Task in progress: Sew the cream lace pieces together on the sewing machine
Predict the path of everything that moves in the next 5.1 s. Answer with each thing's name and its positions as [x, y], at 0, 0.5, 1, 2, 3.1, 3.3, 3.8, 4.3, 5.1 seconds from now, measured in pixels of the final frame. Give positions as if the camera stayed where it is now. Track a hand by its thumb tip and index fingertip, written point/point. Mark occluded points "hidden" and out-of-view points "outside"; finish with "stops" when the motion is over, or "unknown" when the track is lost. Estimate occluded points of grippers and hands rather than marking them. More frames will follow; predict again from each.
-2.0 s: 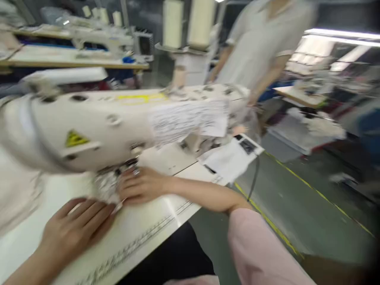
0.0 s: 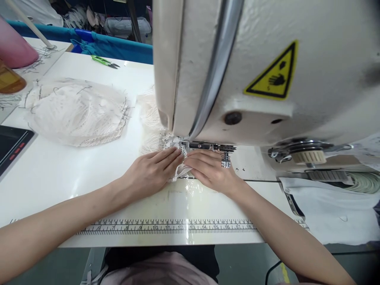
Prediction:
cream lace piece: [172, 149] [171, 147] [171, 147] [166, 147] [165, 146] [166, 145] [166, 146] [168, 147] [163, 143]
left hand: [173, 169]/[183, 157] [172, 166]/[183, 155] [166, 162]/[180, 153] [171, 170]/[175, 165] [166, 168]/[182, 155] [166, 168]/[181, 153] [172, 168]/[181, 151] [174, 168]/[184, 151] [172, 166]/[175, 161]
right hand: [191, 166]/[184, 165] [192, 164]/[186, 162] [189, 163]/[181, 164] [177, 173]/[175, 171] [179, 175]/[174, 176] [179, 174]/[174, 175] [185, 170]/[179, 172] [194, 163]/[184, 167] [189, 164]/[180, 165]

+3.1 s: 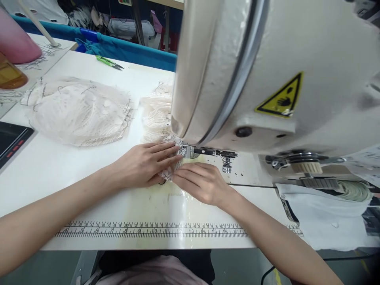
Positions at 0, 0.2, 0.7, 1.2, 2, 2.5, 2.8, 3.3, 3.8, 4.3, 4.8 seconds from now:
cream lace piece: [167, 149] [168, 148] [168, 149] [170, 150] [165, 146] [163, 142] [162, 141] [161, 141] [162, 140] [163, 137] [163, 137]
left hand: [167, 171]/[183, 158] [167, 171]/[182, 157] [173, 171]/[182, 155] [175, 171]/[185, 155] [174, 169]/[177, 164] [172, 162]/[176, 157] [172, 162]/[179, 154] [174, 164]/[182, 154] [176, 163]/[182, 154] [175, 161]/[181, 153] [176, 161]/[180, 148]
right hand: [180, 178]/[175, 179] [180, 177]/[175, 179] [186, 173]/[180, 175] [195, 167]/[185, 170] [190, 168]/[181, 168] [189, 164]/[178, 165] [190, 162]/[182, 161] [191, 157]/[185, 154] [190, 156]/[186, 152] [187, 164]/[183, 154] [185, 165]/[183, 152]

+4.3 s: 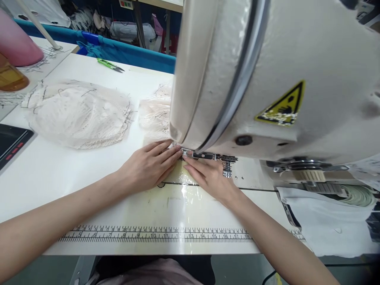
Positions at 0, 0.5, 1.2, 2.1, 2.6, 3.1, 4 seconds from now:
cream lace piece: [80, 114] [80, 114] [80, 114] [73, 113] [23, 96] [82, 139] [162, 198]
left hand: [174, 164]/[180, 156] [175, 164]/[180, 151] [172, 162]/[174, 150] [102, 118]/[107, 123] [11, 60]/[35, 76] unknown
right hand: [187, 168]/[183, 157] [185, 168]/[183, 155] [199, 163]/[193, 156] [196, 160]/[193, 156] [197, 160]/[193, 155] [198, 157]/[194, 153] [183, 176]/[187, 171]

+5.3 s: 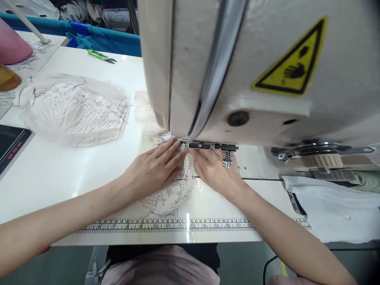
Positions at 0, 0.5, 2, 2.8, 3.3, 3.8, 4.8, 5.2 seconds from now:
cream lace piece: [167, 182] [168, 178] [172, 155] [171, 155] [170, 154] [170, 152] [168, 150] [167, 149]
left hand: [182, 168]/[186, 151] [183, 167]/[185, 150] [159, 186]/[161, 177] [172, 176]/[174, 179] [172, 173]/[179, 166] [171, 171]/[177, 161] [167, 166]/[176, 160] [164, 161]/[175, 154]
right hand: [198, 159]/[187, 144] [196, 155]/[188, 145] [190, 177]/[188, 172] [193, 175]/[186, 173] [189, 172]/[185, 175] [189, 170]/[185, 174] [186, 169]/[177, 169] [184, 167]/[173, 166]

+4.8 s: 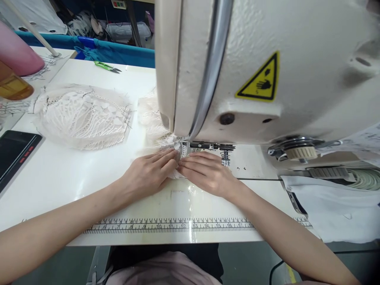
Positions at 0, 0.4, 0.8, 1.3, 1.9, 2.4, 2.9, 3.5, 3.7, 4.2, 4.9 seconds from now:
left hand: [170, 167]/[178, 162] [167, 162]/[176, 156] [171, 164]/[179, 152] [175, 166]/[184, 153] [176, 163]/[185, 153] [172, 164]/[177, 157] [168, 164]/[178, 153] [171, 164]/[180, 150] [173, 164]/[181, 150] [177, 165]/[184, 151] [169, 163]/[183, 155]
right hand: [187, 170]/[179, 170] [186, 168]/[175, 167] [190, 163]/[179, 164] [193, 160]/[184, 160] [192, 156]/[187, 156] [190, 161]/[180, 160] [186, 163]/[177, 164] [189, 161]/[181, 163] [191, 160]/[182, 162] [193, 158]/[186, 158] [193, 159]/[183, 157]

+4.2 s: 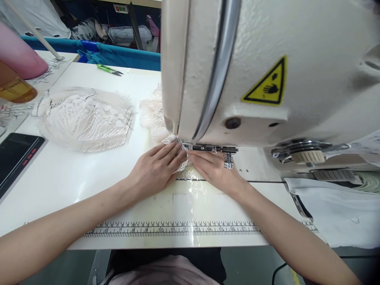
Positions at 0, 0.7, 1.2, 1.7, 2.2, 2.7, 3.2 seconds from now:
cream lace piece: [170, 149] [170, 148] [169, 145] [168, 144] stops
left hand: [179, 167]/[186, 153] [171, 165]/[185, 157] [171, 163]/[185, 155] [174, 162]/[182, 152] stops

